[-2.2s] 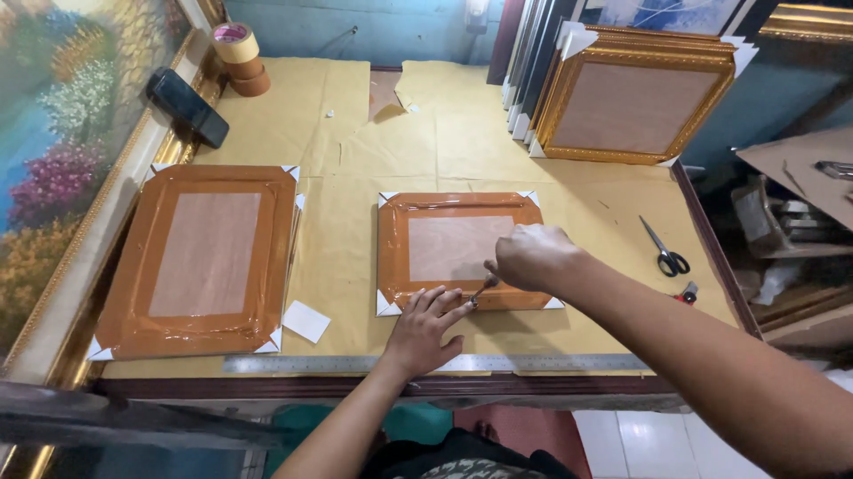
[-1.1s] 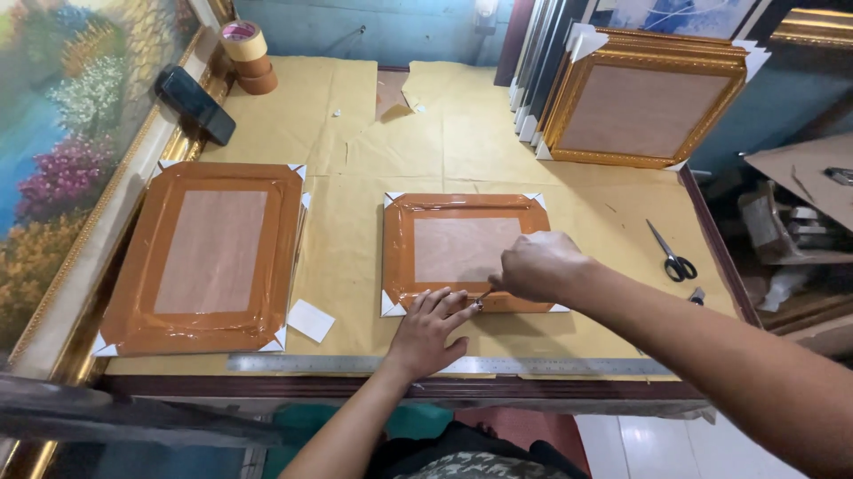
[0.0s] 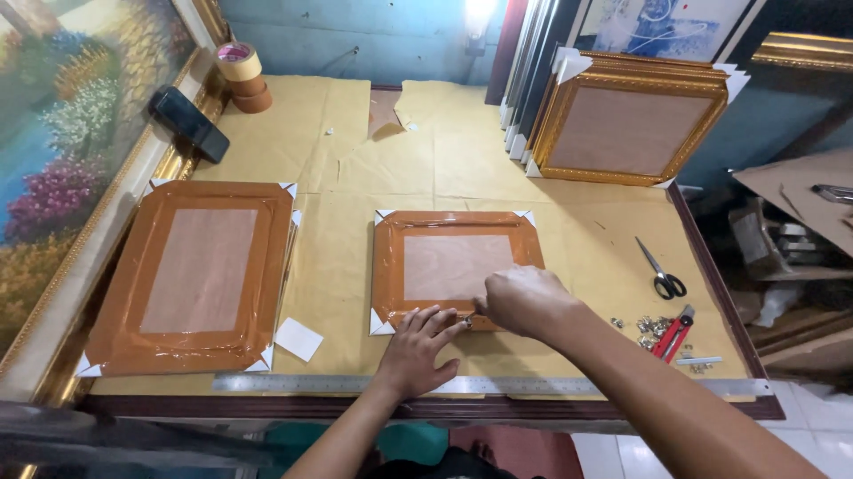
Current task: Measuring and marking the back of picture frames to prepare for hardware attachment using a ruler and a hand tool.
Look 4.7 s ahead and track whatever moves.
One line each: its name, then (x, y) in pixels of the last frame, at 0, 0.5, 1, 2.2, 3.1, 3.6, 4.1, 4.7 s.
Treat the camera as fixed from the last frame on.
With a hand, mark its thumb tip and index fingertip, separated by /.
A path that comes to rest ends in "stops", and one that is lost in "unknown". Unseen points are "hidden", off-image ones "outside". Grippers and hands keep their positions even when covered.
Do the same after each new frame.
right hand: (478, 298)/(506, 309) (473, 289)/(504, 296) (507, 295)/(473, 304) (495, 304)/(488, 315) (508, 307)/(488, 315) (500, 305)/(482, 312) (515, 299)/(475, 289) (506, 305)/(482, 317)

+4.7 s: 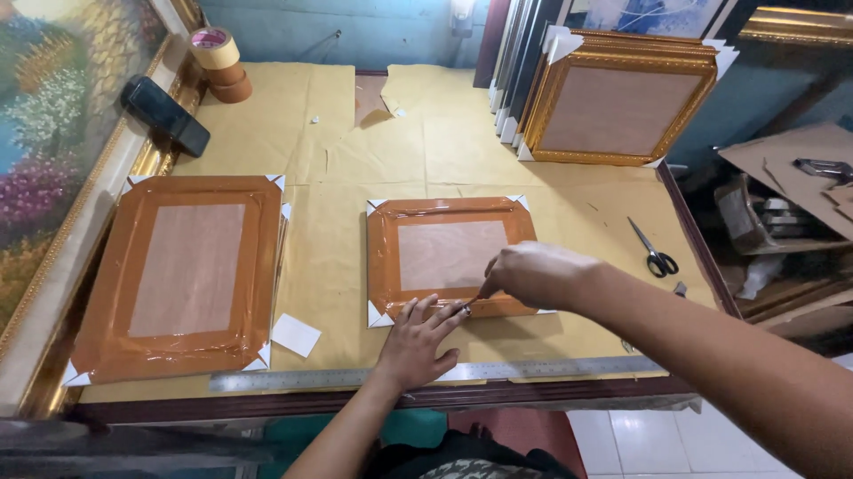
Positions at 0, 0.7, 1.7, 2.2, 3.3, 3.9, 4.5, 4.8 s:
right hand: (507, 288)/(483, 302) (491, 279)/(495, 291) (505, 283)/(500, 293) (495, 279)/(504, 298) (498, 289)/(512, 290) (488, 286)/(517, 291) (518, 276)/(469, 274) (506, 261)/(517, 279)

